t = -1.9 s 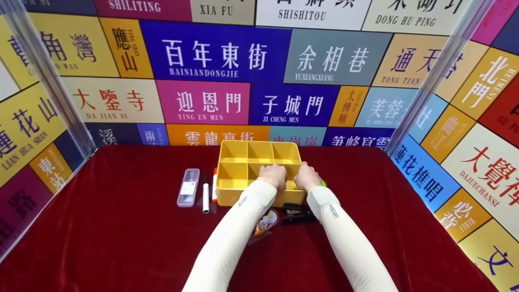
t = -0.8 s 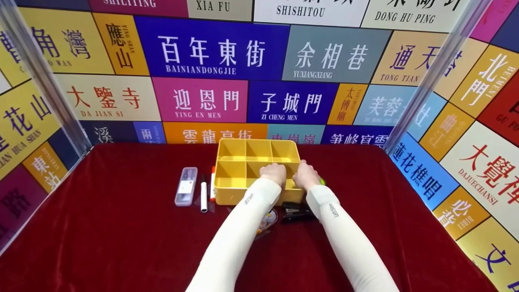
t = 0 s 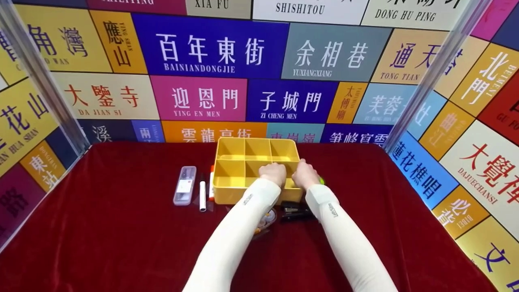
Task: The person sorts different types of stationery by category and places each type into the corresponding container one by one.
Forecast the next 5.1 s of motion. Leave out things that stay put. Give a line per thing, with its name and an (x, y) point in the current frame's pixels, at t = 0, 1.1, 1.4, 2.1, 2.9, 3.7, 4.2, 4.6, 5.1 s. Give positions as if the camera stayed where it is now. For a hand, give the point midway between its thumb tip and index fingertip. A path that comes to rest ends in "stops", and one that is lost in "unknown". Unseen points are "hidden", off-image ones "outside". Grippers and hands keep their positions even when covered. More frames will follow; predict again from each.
green pencil sharpener: (321, 181) (321, 181) (321, 181) (321, 181) (321, 181) (321, 181) (307, 187) (307, 185) (305, 172)
left hand: (286, 171) (255, 146) (229, 150) (224, 162) stops
right hand: (303, 166) (304, 164) (304, 164) (303, 164) (303, 158) (320, 174) (319, 177) (317, 178) (314, 165)

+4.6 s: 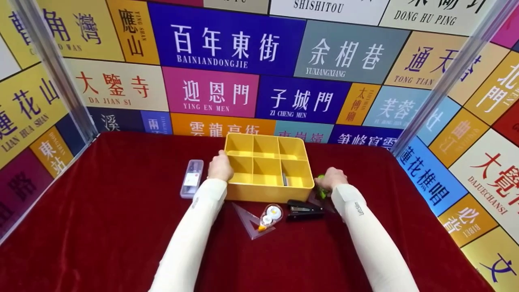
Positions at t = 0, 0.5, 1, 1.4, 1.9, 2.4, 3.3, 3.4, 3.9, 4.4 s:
green pencil sharpener: (322, 186) (321, 173) (312, 157) (281, 157) (260, 166) (258, 171) (257, 175) (256, 176) (255, 179) hidden
right hand: (324, 178) (322, 166) (313, 157) (284, 159) (266, 169) (265, 173) stops

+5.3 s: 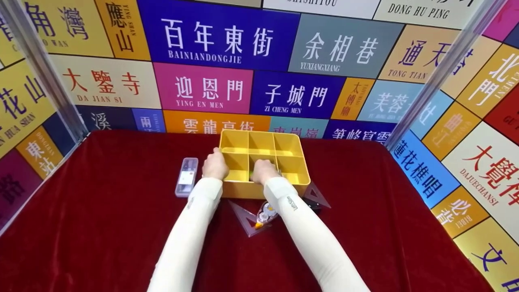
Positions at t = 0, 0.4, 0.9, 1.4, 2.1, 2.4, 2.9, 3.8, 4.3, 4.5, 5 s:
correction tape with orange tip: (265, 214) (265, 214) (265, 214) (265, 214) (265, 214) (265, 214) (265, 214) (265, 214) (264, 212) (261, 207) (259, 202)
right hand: (262, 173) (262, 172) (262, 171) (261, 169) (258, 167) (258, 175) (267, 200) (269, 212) (268, 211) (265, 207) (262, 200)

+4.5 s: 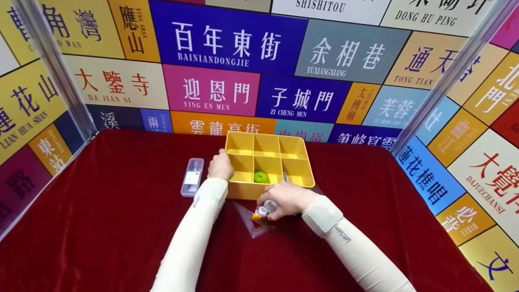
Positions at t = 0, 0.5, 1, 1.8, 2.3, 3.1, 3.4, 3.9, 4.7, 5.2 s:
correction tape with orange tip: (265, 208) (263, 203) (264, 186) (265, 175) stops
right hand: (269, 209) (267, 202) (264, 184) (268, 170) (266, 173) (269, 172) (269, 174) (270, 175) (268, 171) (268, 170)

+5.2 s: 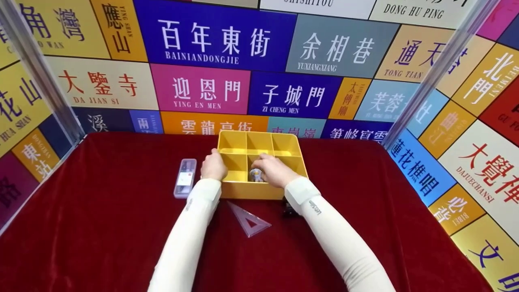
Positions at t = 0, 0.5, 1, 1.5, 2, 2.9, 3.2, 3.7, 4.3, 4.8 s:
right hand: (262, 168) (261, 168) (275, 154) (306, 147) (305, 157) (306, 158) (305, 156) (305, 151) (309, 153) (309, 170)

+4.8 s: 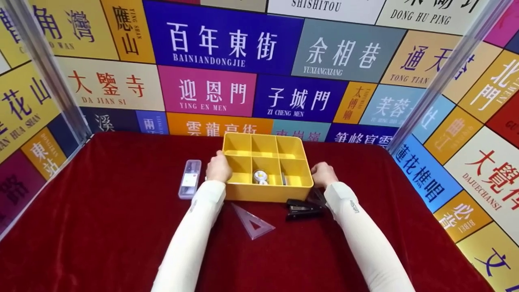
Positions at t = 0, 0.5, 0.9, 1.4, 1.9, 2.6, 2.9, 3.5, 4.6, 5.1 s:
white marker with black cap: hidden hidden hidden hidden (310, 162) (318, 149) (317, 150) (318, 145) (307, 154) (303, 156)
right hand: (313, 174) (313, 176) (313, 178) (313, 178) (315, 166) (319, 153) (318, 149) (320, 140) (307, 150) (304, 153)

